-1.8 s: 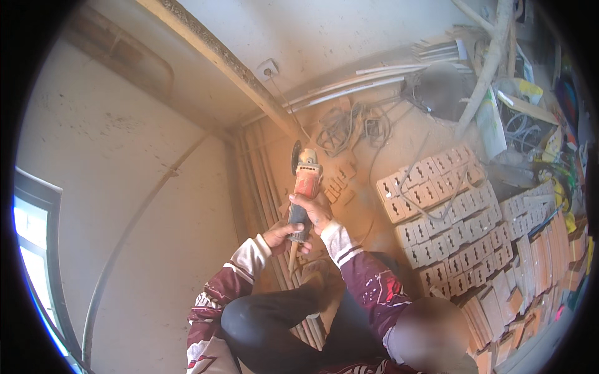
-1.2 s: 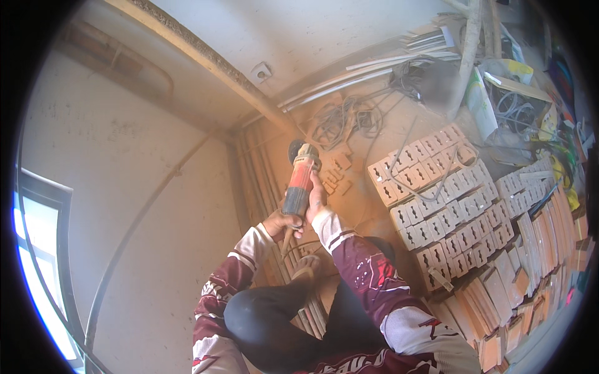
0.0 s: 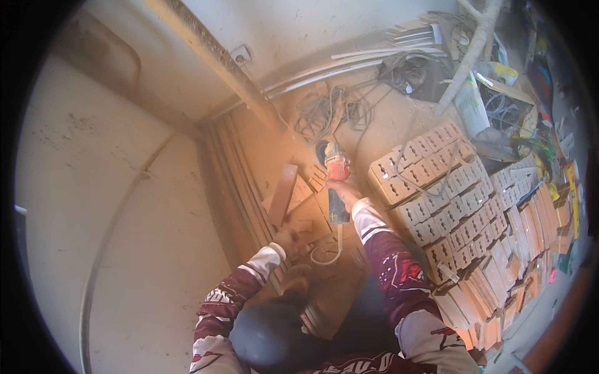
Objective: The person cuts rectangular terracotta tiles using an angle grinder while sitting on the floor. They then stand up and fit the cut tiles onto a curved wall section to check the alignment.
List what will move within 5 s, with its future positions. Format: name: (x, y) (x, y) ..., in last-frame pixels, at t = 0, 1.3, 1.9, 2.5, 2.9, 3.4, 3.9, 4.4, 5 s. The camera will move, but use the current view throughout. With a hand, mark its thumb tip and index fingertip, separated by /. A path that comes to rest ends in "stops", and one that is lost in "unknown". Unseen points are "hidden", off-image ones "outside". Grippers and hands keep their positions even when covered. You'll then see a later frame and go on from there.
red and black angle grinder with blue disc: (337, 176) (302, 184) (297, 187) (296, 189) stops
rectangular terracotta tile: (283, 194) (270, 200) (269, 203) (268, 203) stops
left hand: (304, 245)/(294, 231) (269, 219)/(264, 217) (268, 220)/(263, 220) stops
right hand: (327, 183)/(331, 178) (306, 197)/(308, 171) (303, 199)/(302, 172) (302, 200)/(300, 172) (302, 200)/(299, 172) stops

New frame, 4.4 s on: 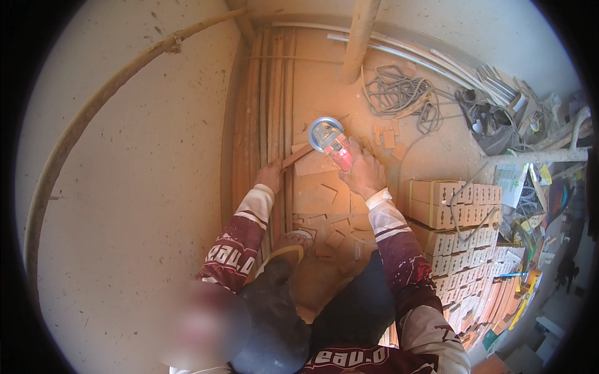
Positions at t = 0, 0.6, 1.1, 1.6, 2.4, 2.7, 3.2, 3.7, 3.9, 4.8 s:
red and black angle grinder with blue disc: (342, 156) (342, 156) (342, 157) (343, 158) (349, 157) (343, 159) (358, 155) (354, 156) (345, 160) (359, 156)
right hand: (345, 173)/(354, 138) (346, 171)/(354, 138) (347, 172)/(354, 139) (347, 174)/(354, 139) (352, 173)/(361, 141) (347, 177)/(355, 144) (356, 171)/(367, 142) (353, 173)/(364, 143) (349, 176)/(359, 146) (359, 172)/(369, 145)

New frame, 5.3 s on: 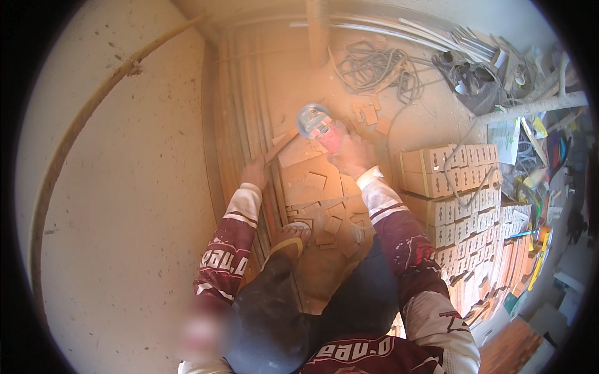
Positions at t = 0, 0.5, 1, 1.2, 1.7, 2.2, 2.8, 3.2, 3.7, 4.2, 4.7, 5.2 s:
red and black angle grinder with blue disc: (330, 139) (323, 143) (323, 141) (323, 140) (328, 141) (323, 139) (345, 130) (339, 131) (327, 139) (323, 141) stops
rectangular terracotta tile: (285, 142) (281, 145) (279, 146) (280, 146) (280, 151) (273, 153) (282, 147) (279, 145) (278, 150) (276, 152) stops
left hand: (268, 163)/(261, 162) (267, 162)/(261, 162) (264, 164)/(260, 162) (265, 164)/(261, 162) (262, 170)/(259, 166) (258, 176)/(254, 170) (264, 173)/(256, 173) (258, 176)/(255, 169) (263, 174)/(255, 173) stops
right hand: (333, 156)/(339, 125) (328, 159)/(333, 127) (328, 155)/(332, 124) (329, 157)/(332, 126) (332, 157)/(336, 128) (332, 152)/(334, 129) (346, 144)/(355, 117) (345, 145)/(351, 120) (333, 151)/(339, 128) (327, 155)/(334, 129) stops

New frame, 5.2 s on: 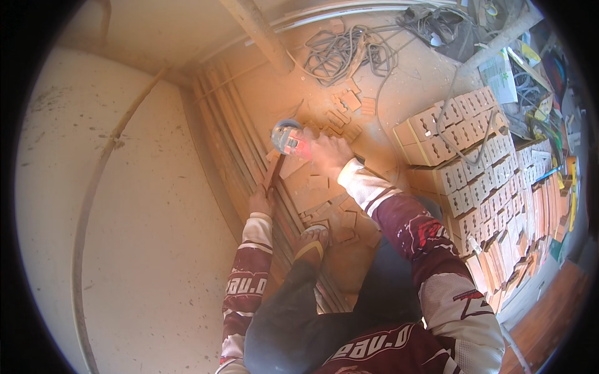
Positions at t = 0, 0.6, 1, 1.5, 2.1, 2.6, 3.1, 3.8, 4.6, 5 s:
red and black angle grinder with blue disc: (305, 147) (300, 149) (298, 151) (298, 150) (303, 146) (302, 147) (313, 132) (343, 115) (354, 115) (337, 118)
rectangular terracotta tile: (275, 168) (275, 169) (273, 170) (273, 170) (275, 168) (274, 166) (277, 160) (279, 154) stops
right hand: (315, 160)/(313, 132) (316, 156)/(312, 132) (313, 163)/(306, 130) (315, 159)/(307, 128) (320, 152)/(314, 125) (318, 157)/(312, 125) (330, 145)/(328, 114) (343, 117)/(359, 94) (366, 103)/(350, 110) (347, 111)/(338, 115)

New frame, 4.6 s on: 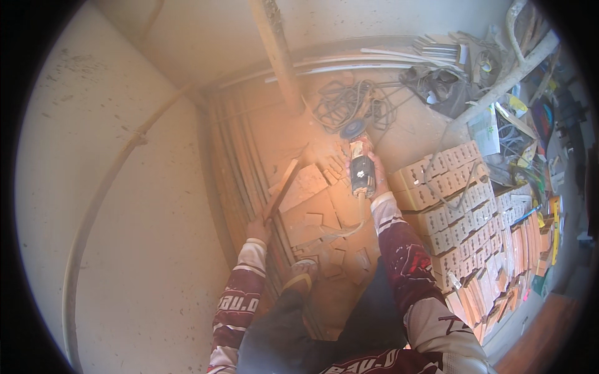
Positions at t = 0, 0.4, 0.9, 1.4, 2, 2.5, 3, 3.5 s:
red and black angle grinder with blue disc: (360, 161) (344, 162) (340, 169) (349, 168) stops
left hand: (269, 220)/(262, 214) (268, 220)/(262, 214) (268, 221)/(261, 221) (267, 220)/(260, 220) (268, 221)/(260, 221) (272, 216)/(261, 213) (271, 212)/(265, 207) (287, 206)/(288, 205)
right hand: (367, 152)/(352, 157) (349, 158)/(339, 160) (343, 167)/(333, 173) (336, 185)/(350, 170) (341, 196)/(355, 175) (341, 199)/(358, 176) (338, 200)/(362, 177) (377, 241)/(398, 201)

